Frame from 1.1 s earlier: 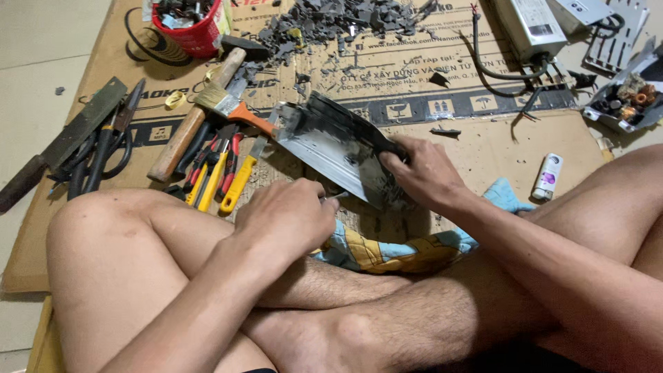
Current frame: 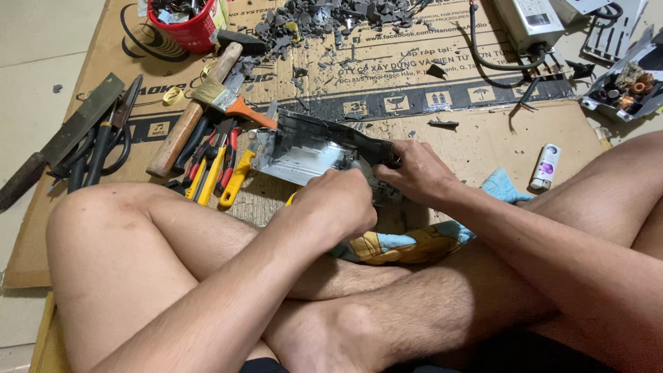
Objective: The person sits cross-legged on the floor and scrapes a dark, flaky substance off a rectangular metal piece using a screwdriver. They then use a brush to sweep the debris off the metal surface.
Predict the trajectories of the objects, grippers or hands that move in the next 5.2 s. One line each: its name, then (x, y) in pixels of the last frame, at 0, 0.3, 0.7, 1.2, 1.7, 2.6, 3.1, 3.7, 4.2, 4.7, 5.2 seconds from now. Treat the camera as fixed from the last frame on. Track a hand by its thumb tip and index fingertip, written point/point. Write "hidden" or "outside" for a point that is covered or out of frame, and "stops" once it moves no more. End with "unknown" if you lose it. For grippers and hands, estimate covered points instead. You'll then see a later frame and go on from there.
rectangular metal casing with dark coating: (323, 153) (326, 151) (326, 152) (325, 152) (330, 149) (325, 150) (325, 150) (326, 149) (385, 115) (380, 123) (411, 124)
screwdriver with tan handle: hidden hidden hidden hidden hidden hidden hidden (369, 209) (341, 202) (287, 167) (289, 161)
left hand: (358, 207)/(352, 209) (373, 204)/(369, 203) (371, 205)/(370, 206) (361, 228)/(358, 219) (371, 214)/(366, 228) (373, 224)/(368, 228) (365, 221)/(368, 222) (361, 226)/(364, 228) (338, 211)/(343, 200) (310, 207)/(304, 181) (289, 182)/(279, 165)
right hand: (377, 170)/(380, 171) (374, 170)/(384, 170) (370, 172)/(385, 174) (369, 170)/(387, 173) (375, 168)/(391, 169) (369, 170)/(386, 172) (374, 168)/(388, 169) (379, 163)/(386, 162) (400, 149)/(407, 146) (414, 158)/(417, 140) (454, 151)/(448, 129)

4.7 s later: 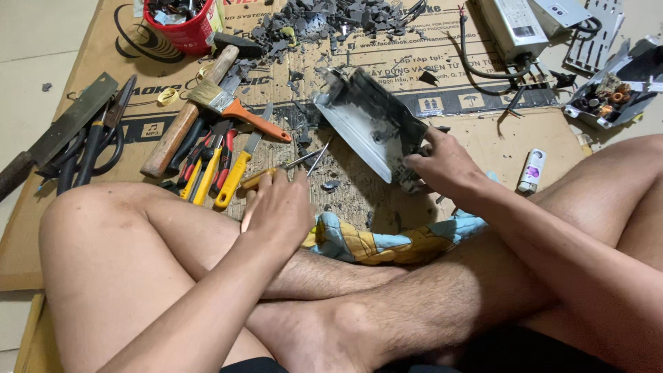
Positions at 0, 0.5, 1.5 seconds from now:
rectangular metal casing with dark coating: (373, 126) (403, 128) (398, 156)
paintbrush with orange handle: (232, 109) (232, 109) (373, 100)
left hand: (304, 209)/(299, 183) (283, 183)/(274, 167) (384, 90)/(380, 108)
right hand: (406, 161)/(408, 144) (444, 154)/(439, 133) (421, 173)/(415, 136)

